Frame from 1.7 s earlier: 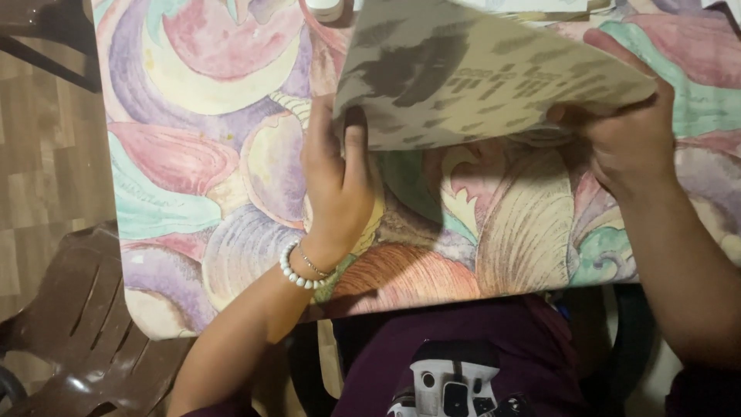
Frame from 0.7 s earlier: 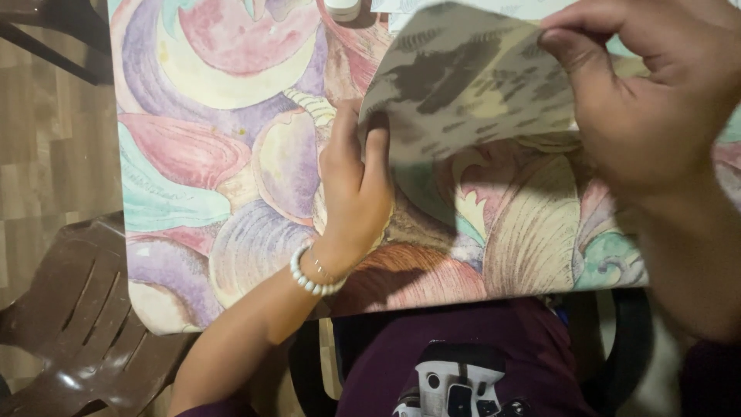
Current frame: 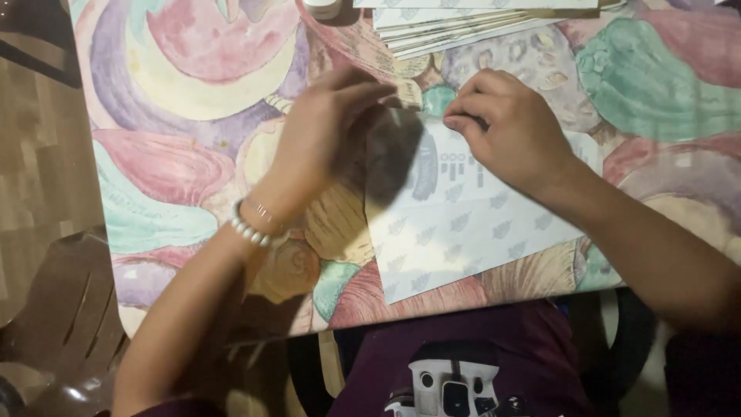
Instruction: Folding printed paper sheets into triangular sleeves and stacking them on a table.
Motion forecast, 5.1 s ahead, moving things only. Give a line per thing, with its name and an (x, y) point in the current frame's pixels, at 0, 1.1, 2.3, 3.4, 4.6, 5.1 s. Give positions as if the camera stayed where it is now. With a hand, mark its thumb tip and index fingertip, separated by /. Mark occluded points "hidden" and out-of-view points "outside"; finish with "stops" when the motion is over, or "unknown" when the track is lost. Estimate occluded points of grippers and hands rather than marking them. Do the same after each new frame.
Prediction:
left hand: (381, 111)/(393, 94) (381, 115)/(390, 108) (392, 137)/(388, 128) (393, 161)/(411, 129) (422, 163)/(445, 129) (424, 161)/(448, 144)
right hand: (447, 118)/(444, 116) (450, 127)/(448, 118) (476, 141)/(425, 129) (535, 149)/(476, 124) (562, 156)/(508, 135) (599, 159)/(528, 130)

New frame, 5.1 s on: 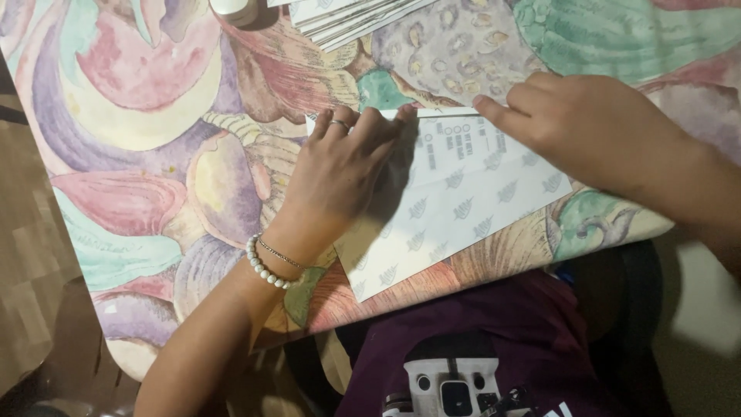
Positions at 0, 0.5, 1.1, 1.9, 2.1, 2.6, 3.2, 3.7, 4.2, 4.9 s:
white leaf-printed paper sheet: (434, 189) (431, 190) (435, 193) (435, 186) (437, 186) (437, 186) (431, 187) (434, 183) (438, 180) (658, 33)
left hand: (374, 150)/(397, 127) (376, 162)/(405, 119) (386, 161)/(428, 108) (419, 155)/(463, 110) (430, 153)/(452, 115) (429, 150)/(467, 101) (380, 162)/(392, 112) (362, 157)/(379, 120) (474, 109)/(494, 88) outside
right hand: (565, 115)/(483, 97) (536, 120)/(461, 107) (528, 121)/(443, 103) (546, 120)/(505, 106) (545, 120)/(487, 103) (584, 133)/(563, 103) (531, 136)/(474, 98) (597, 124)/(558, 107) (619, 124)/(617, 73) outside

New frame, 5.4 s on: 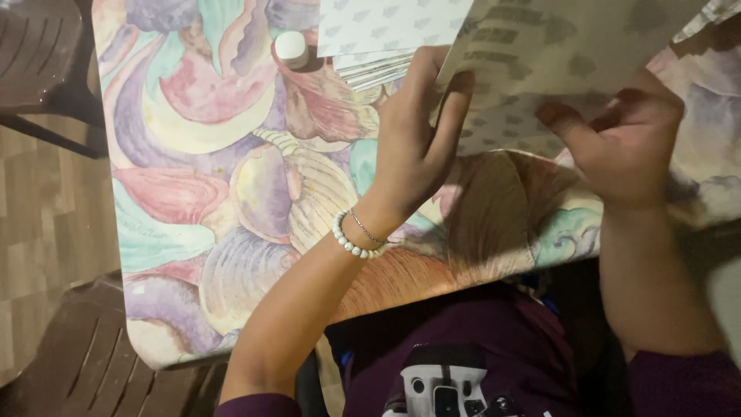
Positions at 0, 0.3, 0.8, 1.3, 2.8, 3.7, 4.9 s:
white leaf-printed paper sheet: (550, 58) (520, 97) (462, 150) (459, 149) (472, 173) stops
left hand: (459, 87)/(466, 70) (442, 103)/(413, 44) (371, 141)/(374, 134) (356, 150)/(364, 141) (373, 205)/(380, 206) (361, 209)/(367, 215) (367, 229)/(411, 204)
right hand: (535, 97)/(563, 75) (551, 71)/(587, 22) (444, 124)/(403, 125) (418, 175)/(415, 167) (466, 213)/(452, 200) (510, 213)/(494, 203) (474, 209)/(462, 200)

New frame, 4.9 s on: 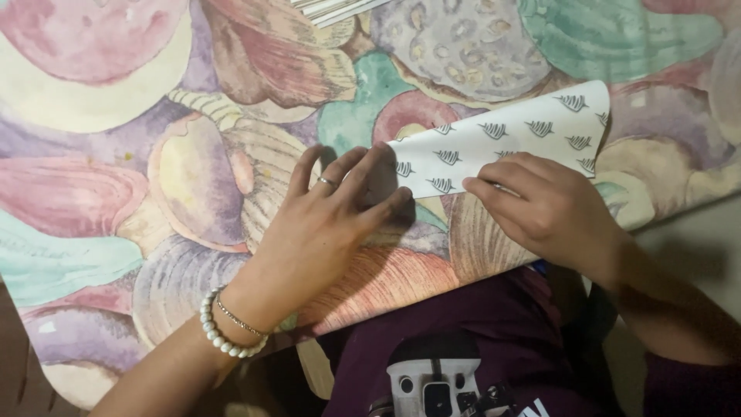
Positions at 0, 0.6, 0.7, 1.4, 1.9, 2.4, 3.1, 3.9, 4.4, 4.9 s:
white leaf-printed paper sheet: (486, 148) (486, 147) (483, 147) (484, 147) (484, 149) (469, 145) (470, 144) (469, 143) (471, 142) (464, 144)
left hand: (349, 226)/(404, 193) (390, 223)/(398, 215) (393, 220)/(395, 213) (364, 213)/(383, 205) (348, 217)/(376, 211) (336, 221)/(380, 204) (374, 222)/(385, 222) (353, 215)/(379, 208) (369, 213)/(378, 207) (361, 217)/(394, 196)
right hand: (482, 193)/(467, 183) (489, 188)/(467, 183) (506, 188)/(480, 184) (543, 184)/(523, 180) (441, 208)/(415, 148) (524, 118)/(513, 104) (528, 175)/(508, 173) (553, 169)/(526, 170) (539, 193)/(517, 167) (475, 138)/(469, 113)

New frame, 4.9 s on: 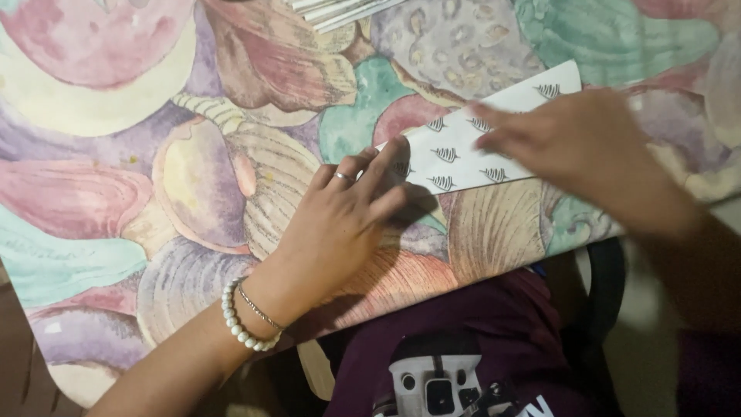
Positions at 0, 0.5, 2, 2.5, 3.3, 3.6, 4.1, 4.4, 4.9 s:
white leaf-printed paper sheet: (469, 145) (485, 143) (482, 143) (481, 139) (472, 151) (477, 151) (486, 146) (491, 145) (482, 149)
left hand: (367, 217)/(399, 196) (376, 224)/(433, 195) (408, 231)/(424, 196) (372, 219)/(414, 197) (334, 223)/(383, 193) (341, 217)/(386, 201) (343, 222)/(378, 206) (338, 227)/(387, 200) (344, 225)/(385, 196)
right hand: (480, 139)/(474, 115) (544, 163)/(534, 154) (558, 95)/(562, 81) (524, 169)/(503, 167) (504, 119)/(493, 105) (547, 121)/(554, 99) (540, 175)/(520, 145) (435, 180)/(419, 127) (558, 88)/(564, 71)

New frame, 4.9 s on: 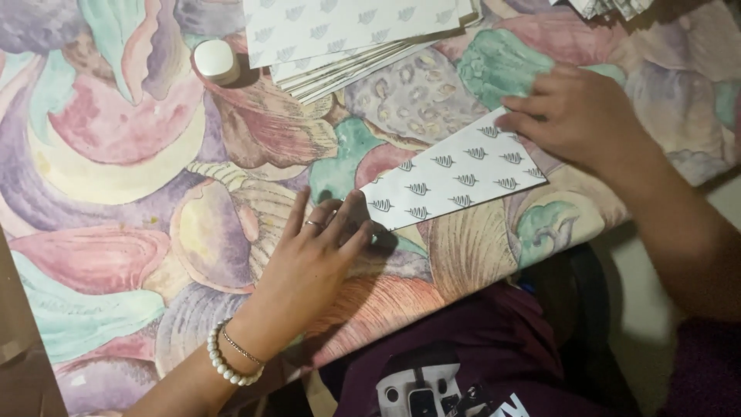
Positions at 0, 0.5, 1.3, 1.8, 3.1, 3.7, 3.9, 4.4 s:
white leaf-printed paper sheet: (440, 181) (450, 187) outside outside stops
white leaf-printed paper sheet: (351, 23) (351, 23) (351, 23) (351, 23) outside outside outside outside
left hand: (335, 256)/(367, 228) (354, 255)/(370, 213) (299, 227)/(309, 192) (296, 217)/(307, 198) (304, 75)/(313, 62) (304, 68)/(322, 44) (313, 50)/(306, 27) (296, 76)/(307, 73)
right hand: (501, 126)/(505, 112) (488, 132)/(489, 138) outside outside (378, 38)/(353, 37) (357, 59)/(360, 57) (352, 54)/(354, 52) (356, 17)/(358, 6)

